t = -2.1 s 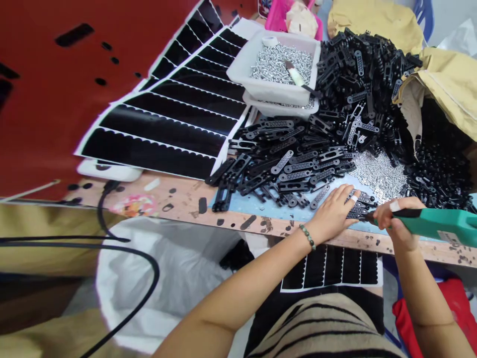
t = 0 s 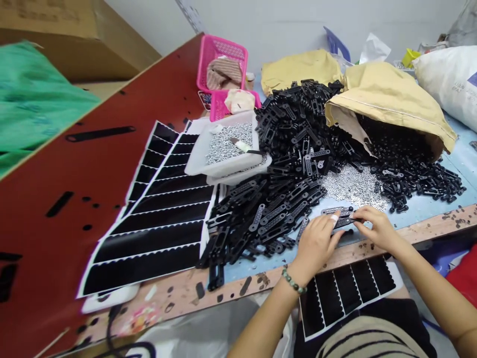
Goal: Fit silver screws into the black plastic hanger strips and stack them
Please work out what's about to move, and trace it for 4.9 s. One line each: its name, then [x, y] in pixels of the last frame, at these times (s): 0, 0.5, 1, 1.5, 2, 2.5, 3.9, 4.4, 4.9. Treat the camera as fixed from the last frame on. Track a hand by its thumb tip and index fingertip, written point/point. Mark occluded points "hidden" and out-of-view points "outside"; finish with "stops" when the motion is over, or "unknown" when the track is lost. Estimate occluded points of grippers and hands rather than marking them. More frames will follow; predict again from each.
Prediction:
black plastic hanger strip: [344, 223] [340, 231] [344, 237] [337, 233] [337, 233] [337, 233] [334, 243] [332, 242] [330, 244]
black adhesive pad strip: hidden hidden hidden hidden hidden [426, 253] [328, 270] [328, 266] [315, 264]
left hand: [341, 231]/[341, 215] [337, 237]/[337, 235] [339, 231]/[340, 218] [383, 284]/[385, 258] [387, 287]/[390, 260] [403, 282]/[405, 284] [316, 269]/[329, 250] [320, 264]/[332, 246] [315, 257]/[325, 242]
right hand: [356, 223]/[350, 220] [352, 232]/[348, 230] [390, 249]/[383, 247] [386, 254]/[391, 242] [389, 241]/[393, 243] [444, 247]/[432, 253] [342, 238]/[343, 239] [341, 238]/[344, 239] [340, 232]/[341, 235]

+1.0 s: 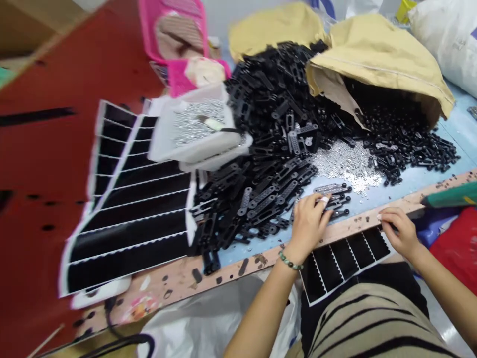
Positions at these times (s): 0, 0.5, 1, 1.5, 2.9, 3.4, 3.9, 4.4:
black plastic hanger strip: [337, 215] [329, 212] [329, 212] [329, 212] [327, 221] [324, 221] [322, 222] [316, 224]
black adhesive pad strip: hidden hidden hidden [417, 223] [322, 247] [321, 244] [308, 242] [305, 254]
left hand: [331, 210]/[331, 197] [377, 254]/[378, 231] [381, 256]/[383, 233] [395, 251]/[397, 253] [309, 247]/[322, 228] [314, 242]/[324, 225] [307, 236]/[316, 221] [313, 245]/[314, 227]
right hand: [382, 222]/[376, 221] [379, 227]/[384, 217] [382, 216]/[385, 217] [434, 217]/[423, 223] [334, 216]/[336, 217] [334, 216]/[337, 217] [332, 211]/[334, 213] [336, 204]/[330, 206]

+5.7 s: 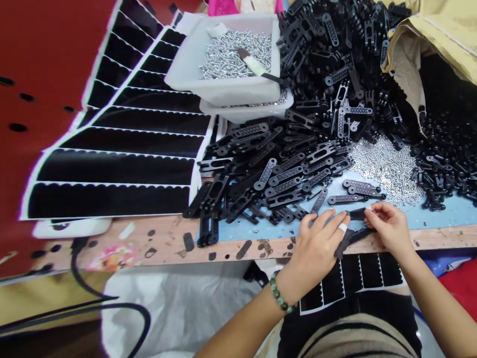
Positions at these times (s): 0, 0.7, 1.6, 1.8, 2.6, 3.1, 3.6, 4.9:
black plastic hanger strip: [356, 214] [356, 210] [345, 216] [344, 217] [341, 218] [352, 215] [364, 212] [364, 212]
black plastic hanger strip: [347, 200] [347, 200] [355, 203] hidden hidden hidden [356, 195] [358, 193]
black plastic hanger strip: [361, 187] [361, 187] [354, 197] [361, 196] [361, 196] [361, 196] hidden hidden
black adhesive pad strip: [343, 244] [343, 243] [325, 234] [327, 233] [327, 256] [330, 244] [347, 232] [340, 224]
left hand: [328, 242]/[351, 223] [334, 234]/[352, 220] [332, 225]/[344, 213] [331, 224]/[346, 214] [328, 246]/[339, 229] [335, 236]/[348, 226] [349, 223]/[358, 207] [343, 217]/[352, 200]
right hand: [365, 211]/[366, 213] [363, 207]/[365, 207] [354, 207]/[345, 195] [350, 224]/[341, 226] [351, 213]/[345, 216] [347, 237]/[335, 241] [367, 196]/[366, 198] [364, 188]/[367, 197]

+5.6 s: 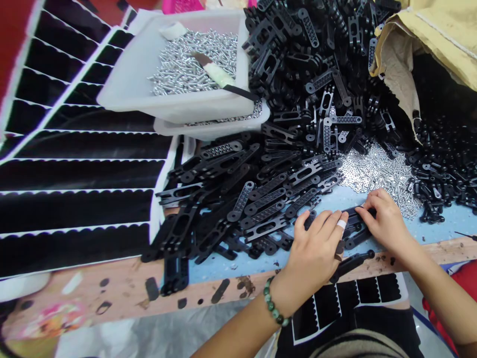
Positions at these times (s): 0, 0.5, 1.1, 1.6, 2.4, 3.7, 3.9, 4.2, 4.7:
black plastic hanger strip: [353, 263] [353, 263] [353, 263] [353, 263] [353, 263] [359, 249] [360, 246] [353, 245] [362, 240]
black plastic hanger strip: [359, 239] [359, 239] [359, 239] [359, 239] [359, 239] [362, 239] [363, 238] [366, 239] [371, 241]
black plastic hanger strip: [354, 227] hidden hidden hidden hidden [359, 226] [361, 225] [363, 226] [367, 229]
black plastic hanger strip: [353, 212] [354, 213] [352, 213] [353, 214] [352, 213] [354, 216] [360, 216] [367, 222] [371, 224]
black adhesive pad strip: [340, 248] [348, 259] [348, 260] [345, 262] [342, 265] hidden hidden hidden hidden
left hand: [339, 238]/[350, 217] [351, 251]/[358, 231] [343, 253]/[359, 230] [345, 249]/[358, 232] [344, 248]/[353, 230] [358, 249]/[351, 215] [357, 252]/[354, 209] [351, 252]/[357, 217] [368, 263]/[363, 231]
right hand: [358, 205]/[364, 214] [370, 220]/[366, 222] [369, 216]/[366, 216] [373, 209]/[372, 215] [365, 214]/[365, 219] [362, 235]/[358, 215] [373, 239]/[373, 216] [349, 255]/[345, 225] [408, 258]/[398, 217]

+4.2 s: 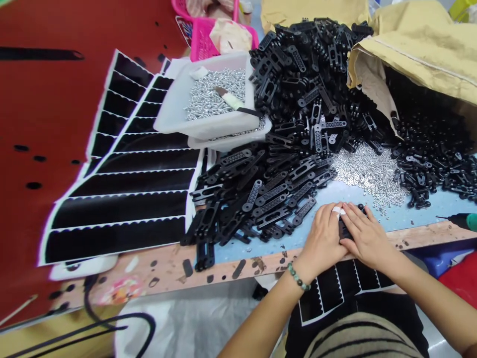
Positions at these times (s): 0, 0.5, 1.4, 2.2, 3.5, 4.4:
black plastic hanger strip: [356, 210] [350, 203] [345, 202] stops
left hand: [343, 238]/[345, 206] [352, 240]/[350, 216] [332, 244]/[344, 213] [339, 259]/[347, 247] [338, 273]/[353, 245] [346, 256]/[352, 237]
right hand: [342, 241]/[336, 214] [383, 231]/[375, 200] [342, 237]/[324, 227] [358, 232]/[356, 236] [345, 273]/[334, 271] [359, 220]/[358, 218]

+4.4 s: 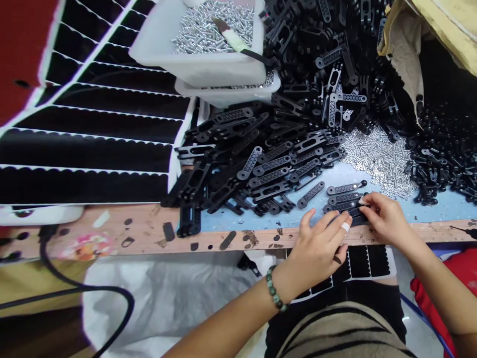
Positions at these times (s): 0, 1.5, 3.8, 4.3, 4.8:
black plastic hanger strip: [358, 219] [346, 225] [214, 261] [235, 266] [255, 279]
small knife with taped handle: [235, 41] [235, 41] outside [265, 251] [291, 254]
left hand: [345, 242]/[354, 224] [328, 232]/[336, 215] [195, 278]/[224, 237] [224, 292]/[250, 249] [255, 299]/[273, 254]
right hand: [362, 207]/[361, 205] [345, 204]/[345, 205] outside [258, 272]/[277, 264] [295, 270]/[313, 275]

